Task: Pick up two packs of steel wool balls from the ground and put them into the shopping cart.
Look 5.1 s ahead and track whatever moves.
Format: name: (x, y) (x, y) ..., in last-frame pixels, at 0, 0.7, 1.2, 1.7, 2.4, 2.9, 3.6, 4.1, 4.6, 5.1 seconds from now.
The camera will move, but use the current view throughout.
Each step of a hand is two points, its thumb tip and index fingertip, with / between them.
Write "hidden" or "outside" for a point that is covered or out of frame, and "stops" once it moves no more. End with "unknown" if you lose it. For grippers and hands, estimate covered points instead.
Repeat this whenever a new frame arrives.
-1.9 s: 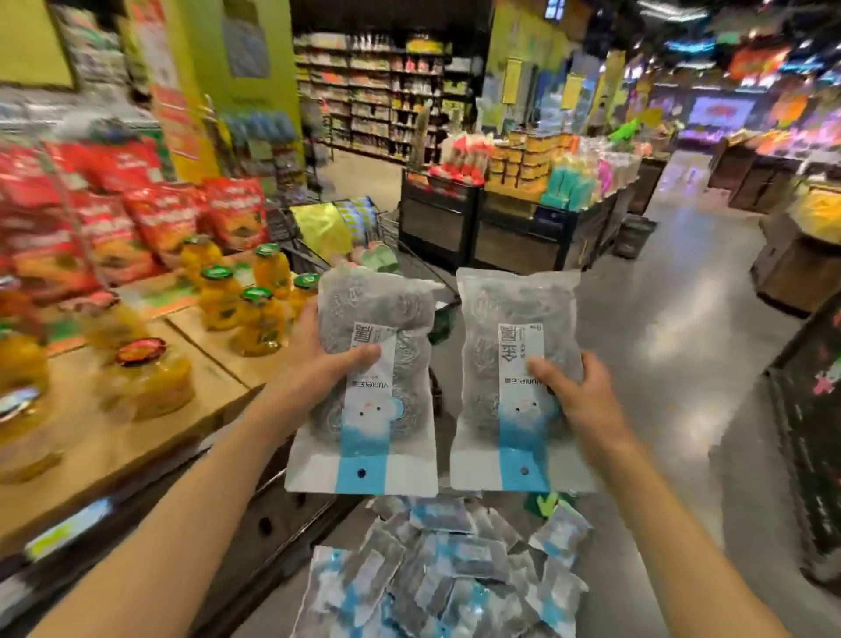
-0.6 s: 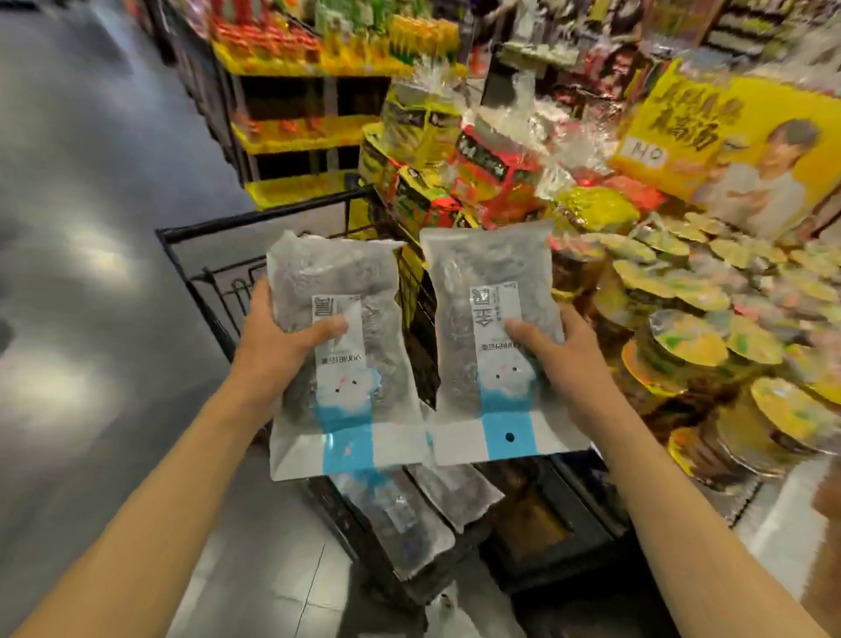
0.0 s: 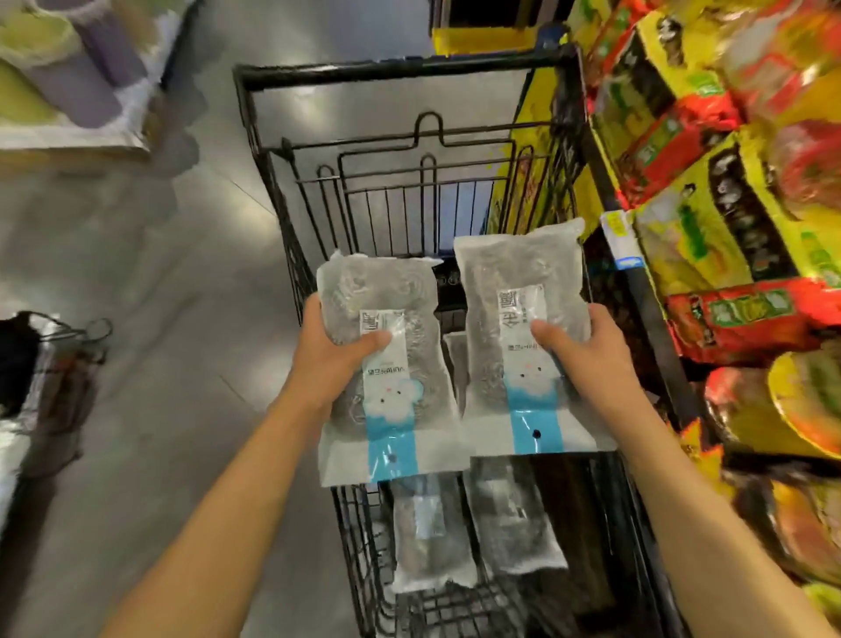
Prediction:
steel wool pack with blue label: (388, 368) (402, 395) (410, 389) (405, 392) (399, 415) (399, 415) hidden hidden hidden hidden
steel wool pack with blue label: (528, 342) (485, 374) (483, 375) (480, 372) (484, 385) (484, 385) hidden hidden hidden hidden
left hand: (390, 334)/(354, 294) (404, 368)/(378, 341) (419, 370)/(394, 339) (408, 371)/(384, 335) (461, 379)/(451, 282) outside unknown
right hand: (531, 322)/(551, 318) (479, 359)/(498, 359) (481, 366)/(496, 336) (481, 383)/(496, 344) (511, 405)/(560, 340) outside unknown

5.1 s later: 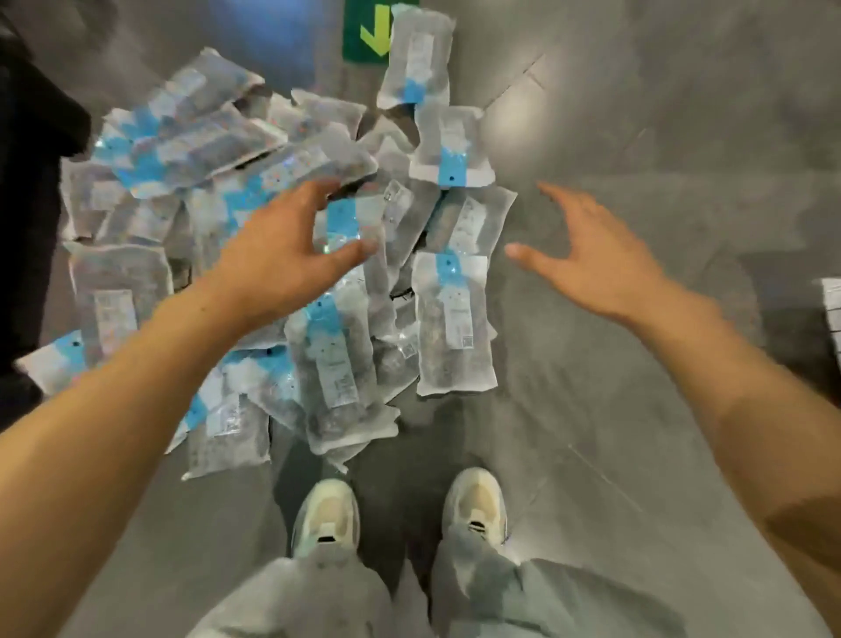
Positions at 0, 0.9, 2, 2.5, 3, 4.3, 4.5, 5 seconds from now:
steel wool pack with blue label: (335, 366) (338, 384) (337, 310) hidden hidden hidden hidden hidden
steel wool pack with blue label: (453, 322) (451, 330) (471, 298) hidden hidden hidden hidden hidden
left hand: (375, 246)/(336, 188) (333, 360)/(291, 348) (347, 293)/(319, 254) unknown
right hand: (506, 246)/(542, 185) (456, 326)/(474, 316) (469, 305)/(477, 284) unknown

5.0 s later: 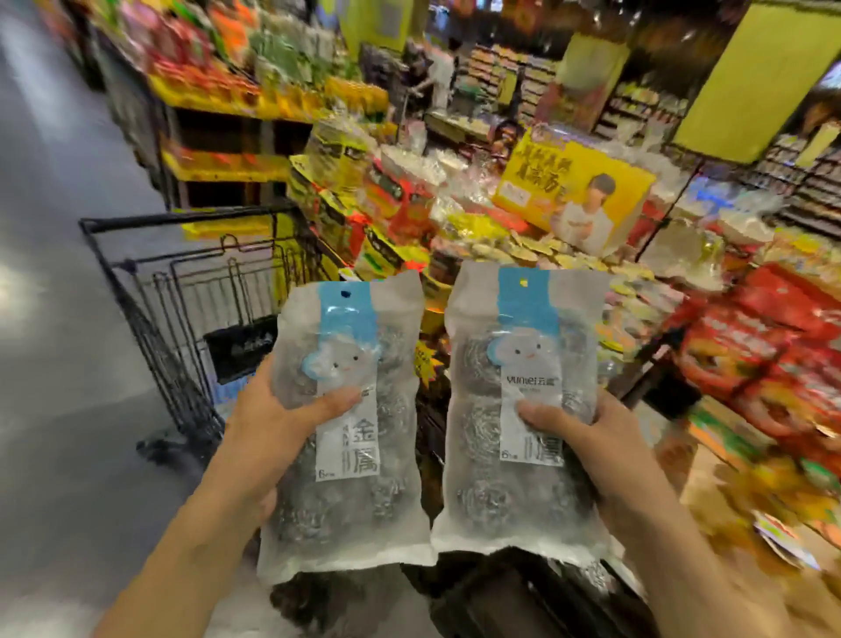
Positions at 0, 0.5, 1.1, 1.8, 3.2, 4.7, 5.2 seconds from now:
steel wool pack with blue label: (347, 424) (261, 387) (296, 414) (318, 448) (309, 467) hidden hidden
steel wool pack with blue label: (523, 410) (362, 321) (351, 370) (359, 446) (370, 409) hidden hidden
left hand: (359, 393)/(332, 342) (259, 366)/(224, 351) (298, 399)/(271, 402) (321, 436)/(291, 435) (330, 456)/(310, 446) unknown
right hand: (524, 412)/(525, 387) (368, 334)/(365, 317) (352, 380)/(348, 368) (366, 448)/(369, 429) (364, 385)/(365, 373) unknown

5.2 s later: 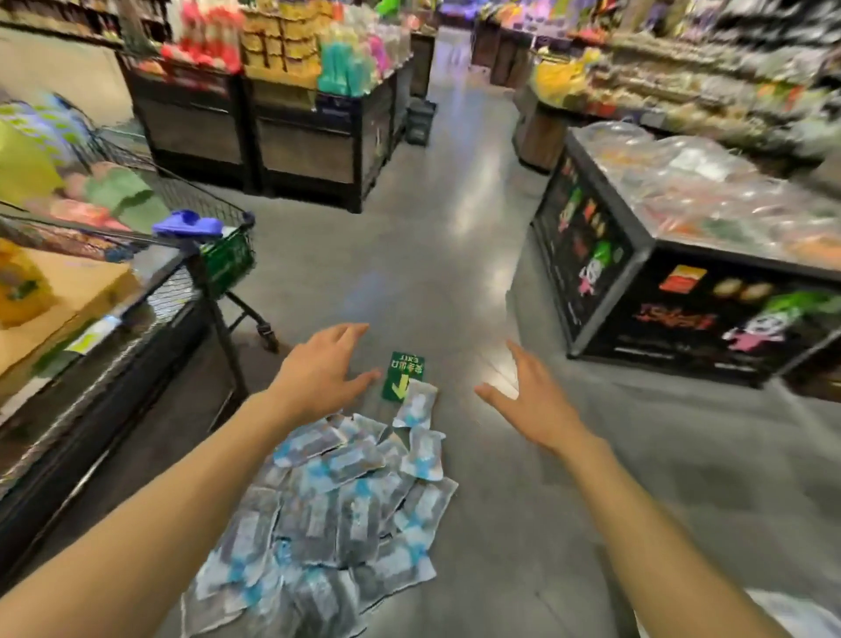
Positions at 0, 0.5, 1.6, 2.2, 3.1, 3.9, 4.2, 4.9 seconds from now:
steel wool pack with blue label: (359, 520) (359, 520) (359, 520) (361, 522) (376, 539) (372, 471) (378, 377) (252, 227)
steel wool pack with blue label: (392, 568) (392, 568) (392, 568) (391, 564) (416, 542) (433, 480) (481, 399) (428, 253)
left hand: (382, 371)/(362, 324) (397, 438)/(386, 413) (356, 522)/(343, 506) (360, 520)/(343, 507) (382, 545)/(373, 526) (374, 489)/(365, 462) (379, 398)/(368, 358) (264, 251)/(245, 195)
right hand: (473, 385)/(507, 342) (436, 448)/(459, 421) (411, 576)/(416, 583) (383, 558)/(389, 561) (409, 545)/(414, 538) (432, 485)/(431, 475) (478, 403)/(472, 387) (429, 254)/(426, 228)

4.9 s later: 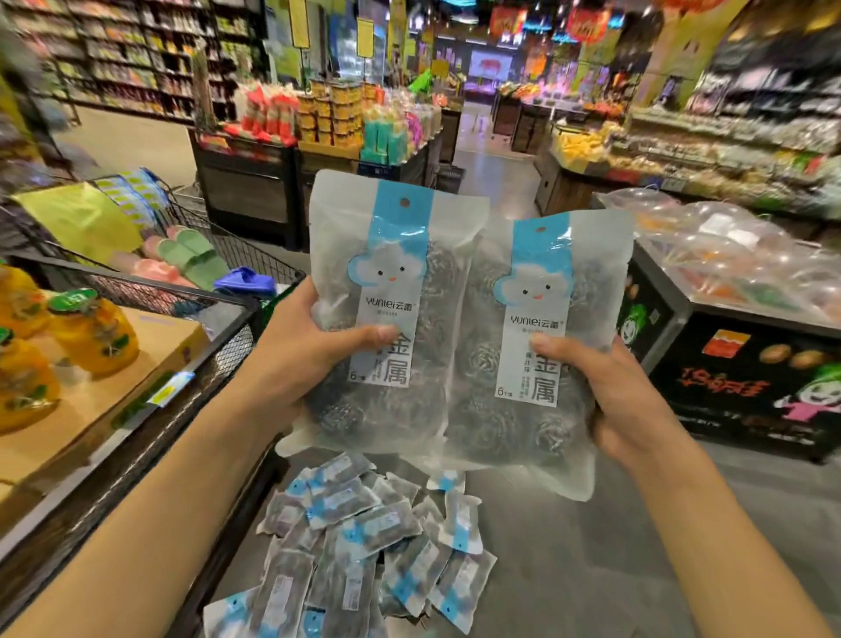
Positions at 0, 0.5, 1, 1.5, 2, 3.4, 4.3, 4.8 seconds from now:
steel wool pack with blue label: (385, 320) (182, 357) hidden hidden hidden hidden hidden hidden
steel wool pack with blue label: (536, 345) (381, 323) outside hidden hidden hidden hidden hidden
left hand: (394, 340)/(371, 288) (202, 382)/(132, 321) unknown
right hand: (538, 346)/(527, 319) (382, 329)/(362, 318) outside unknown

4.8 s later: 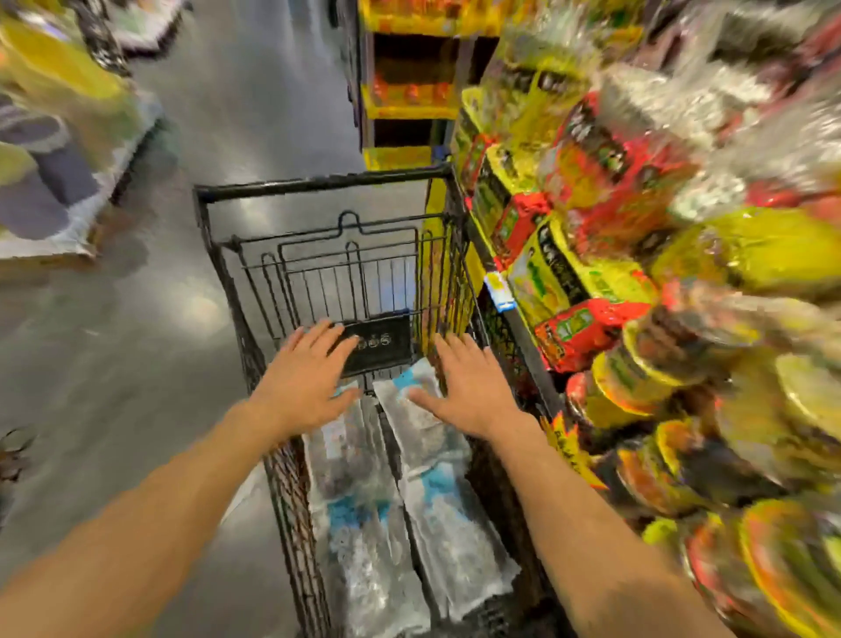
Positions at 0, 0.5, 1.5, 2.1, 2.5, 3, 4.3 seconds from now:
left hand: (366, 383)/(356, 328) (541, 580)/(571, 452) unknown
right hand: (408, 389)/(438, 330) (568, 618)/(704, 555) unknown

